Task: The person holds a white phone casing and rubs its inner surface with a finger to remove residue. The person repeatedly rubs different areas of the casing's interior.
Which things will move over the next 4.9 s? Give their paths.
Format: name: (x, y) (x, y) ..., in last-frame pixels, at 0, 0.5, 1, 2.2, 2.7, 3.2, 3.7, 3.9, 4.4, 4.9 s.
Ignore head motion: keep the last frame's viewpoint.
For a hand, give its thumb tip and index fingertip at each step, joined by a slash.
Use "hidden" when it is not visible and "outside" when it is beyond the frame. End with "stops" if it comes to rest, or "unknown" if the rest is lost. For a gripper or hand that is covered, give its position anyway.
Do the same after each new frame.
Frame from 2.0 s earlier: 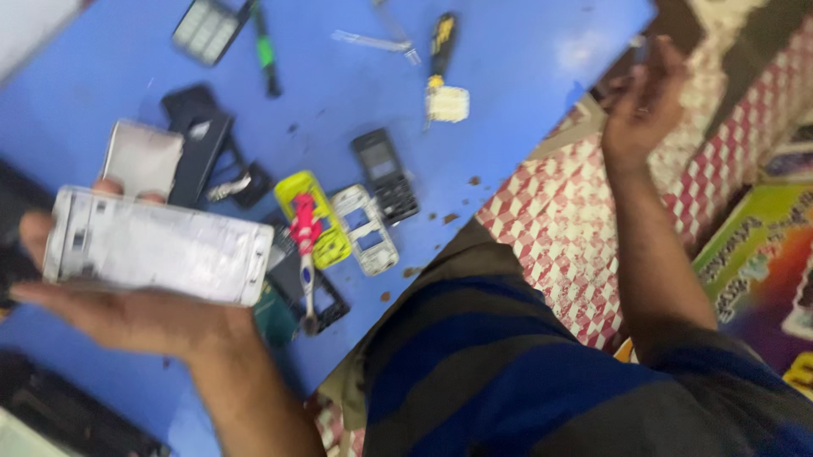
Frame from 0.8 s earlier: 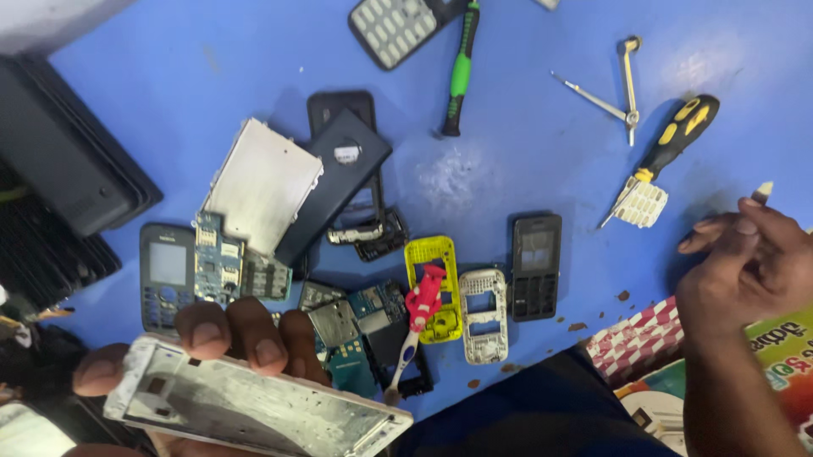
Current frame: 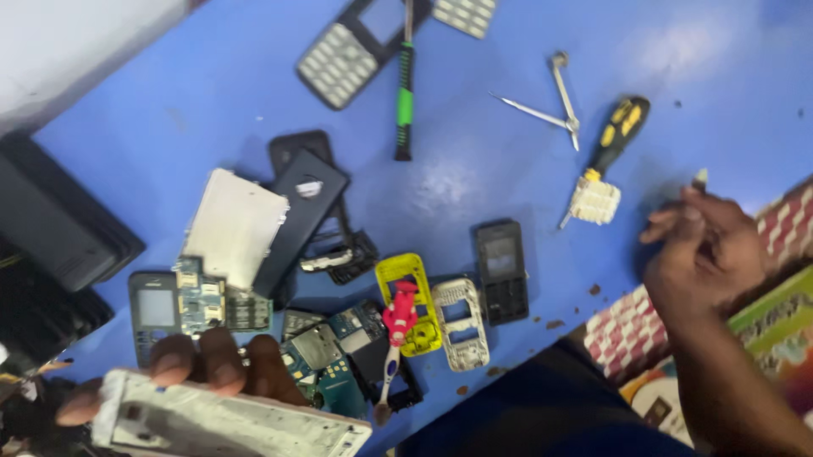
white phone casing: (229, 424) hidden hidden (363, 410) (414, 389) (379, 356) (308, 332) (294, 321) (287, 305) (300, 318)
small metal scraper blade: (700, 182) (714, 226) (682, 221) (445, 308) hidden hidden hidden hidden hidden hidden
left hand: outside/(116, 388) (225, 311)/(265, 253) (247, 258)/(278, 209) (317, 437)/(309, 359) (397, 398)/(358, 365) (385, 365)/(381, 305) (200, 357)/(265, 259) (210, 360)/(251, 264) (201, 319)/(262, 295) (223, 336)/(280, 307)
right hand: (695, 207)/(692, 196) (714, 253)/(710, 243) (679, 248)/(677, 238) (469, 311)/(457, 302) (415, 324)/(385, 346) (272, 372)/(243, 391) (340, 314)/(299, 329) (327, 309)/(291, 325) (306, 299)/(279, 315) (324, 308)/(302, 320)

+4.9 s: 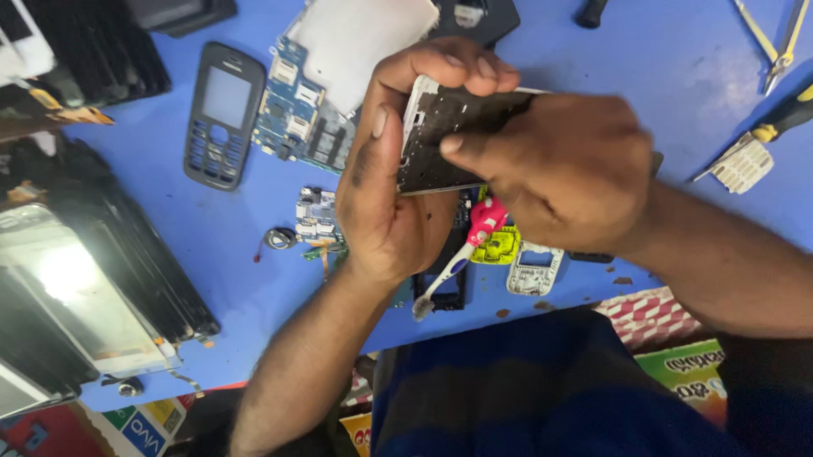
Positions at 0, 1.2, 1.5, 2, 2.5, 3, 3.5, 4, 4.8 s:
white phone casing: (473, 137) (497, 145) (501, 147) (508, 149) stops
left hand: (372, 118)/(448, 115) (373, 132)/(471, 123) (369, 134)/(476, 126) (365, 139)/(480, 130) (361, 144)/(486, 132) (354, 148)/(491, 132) (340, 150)/(488, 131) (329, 155)/(487, 132) (313, 161)/(491, 130)
right hand: (475, 149)/(458, 147) (478, 188)/(465, 193) (482, 188)/(465, 186) (497, 191)/(471, 189) (493, 198)/(474, 197) (500, 188)/(488, 187) (500, 182)/(480, 186) (494, 173)/(479, 171) (502, 178)/(485, 179)

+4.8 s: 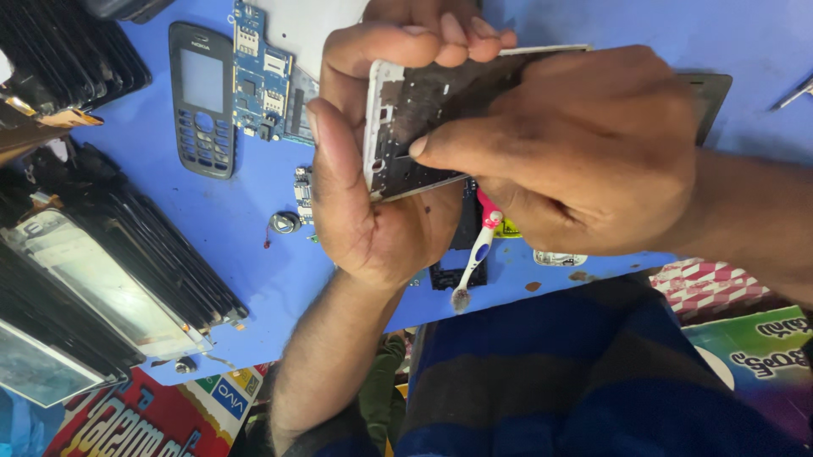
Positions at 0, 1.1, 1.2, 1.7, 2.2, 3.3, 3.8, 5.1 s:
white phone casing: (473, 118) (479, 119) (485, 122) (484, 120) (471, 124) (474, 138) (493, 139) (443, 183)
small metal scraper blade: (405, 157) (414, 149) (415, 148) (409, 154) (403, 159) (398, 186) (404, 192) hidden
left hand: (256, 153)/(441, 93) (233, 165)/(446, 93) (232, 169)/(446, 94) (221, 175)/(446, 96) (200, 195)/(431, 97) (196, 229)/(435, 88) (202, 232)/(454, 100) (159, 197)/(408, 65)
right hand: (473, 146)/(441, 152) (487, 151)/(462, 158) (483, 142)/(452, 147) (495, 145)/(454, 145) (482, 149)/(436, 153) (461, 179)/(421, 180) (473, 187)/(431, 192) (461, 153)/(434, 125)

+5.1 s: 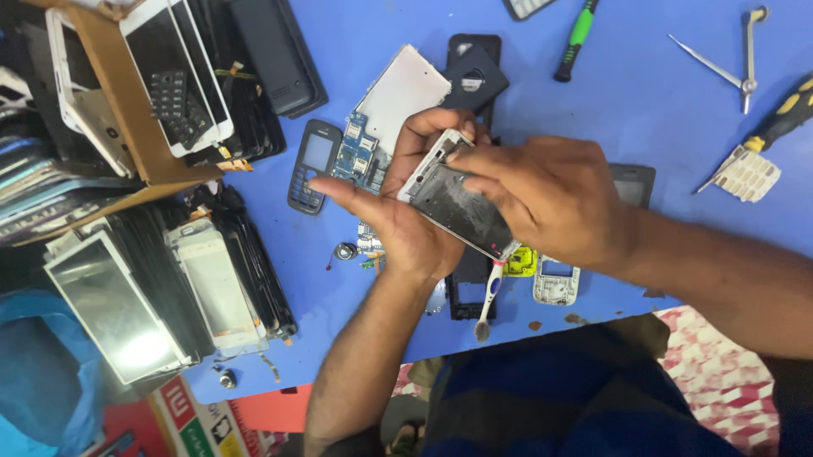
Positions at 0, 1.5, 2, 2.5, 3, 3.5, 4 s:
white phone casing: (467, 197) (442, 170) (459, 167) (470, 162) (469, 158) (462, 154) (454, 167)
left hand: (308, 188)/(454, 133) (381, 181)/(450, 110) (388, 181)/(456, 120) (394, 180)/(458, 122) (397, 176)/(466, 114) (390, 176)/(460, 115) (383, 176)/(458, 113)
right hand: (479, 179)/(466, 156) (484, 156)/(456, 156) (490, 153)/(465, 150) (505, 152)/(474, 156) (512, 155)/(479, 155) (495, 172)/(470, 168) (492, 181)/(460, 178)

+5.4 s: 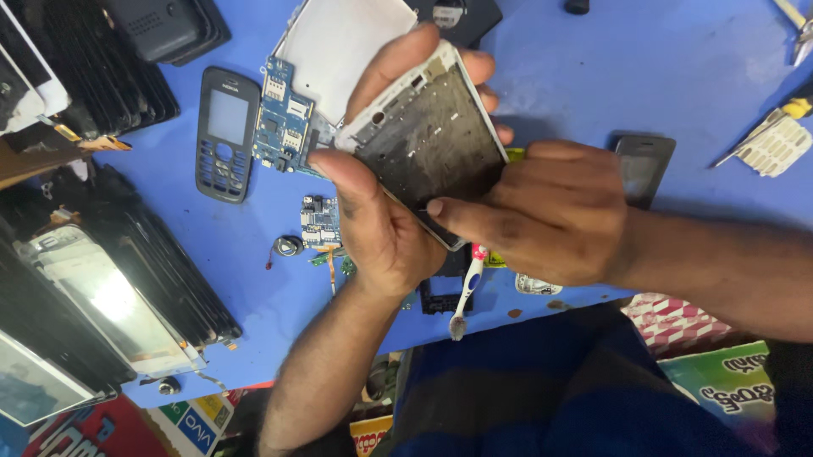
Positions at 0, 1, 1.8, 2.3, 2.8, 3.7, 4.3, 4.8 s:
white phone casing: (424, 143) (412, 156) (440, 165) (426, 152) (414, 150) hidden hidden hidden
left hand: (312, 175)/(421, 69) (282, 183)/(386, 99) (336, 180)/(434, 123) (379, 171)/(325, 138) (366, 168)/(303, 109) unknown
right hand: (474, 195)/(447, 199) (477, 208)/(452, 208) (499, 186)/(465, 192) (489, 214)/(454, 217) (471, 211)/(439, 217) (456, 210)/(425, 212) (454, 211)/(425, 214) (453, 219)/(419, 221)

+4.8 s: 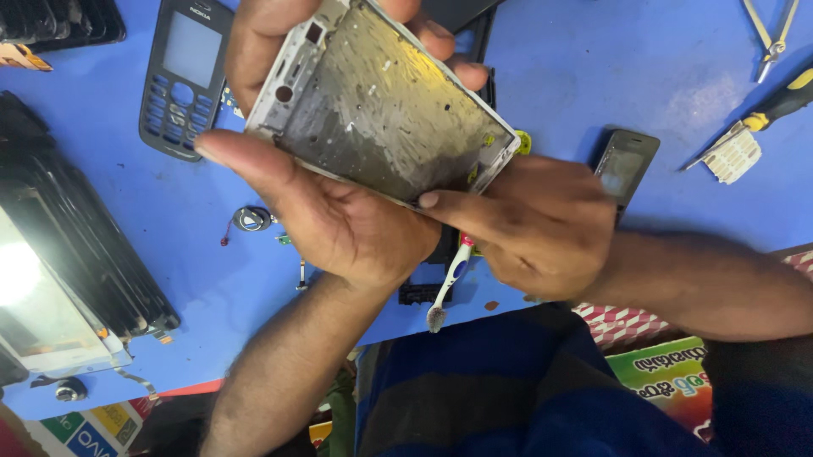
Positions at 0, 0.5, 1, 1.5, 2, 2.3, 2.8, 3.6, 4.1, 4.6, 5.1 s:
right hand: (469, 195)/(442, 191) (462, 194)/(446, 188) (480, 180)/(447, 176) (476, 185)/(451, 179) (470, 197)/(453, 187) (472, 200)/(451, 191) (469, 198)/(446, 186) (486, 196)/(455, 188) (481, 190)/(467, 178) (481, 192)/(467, 175) (480, 199)/(457, 180)

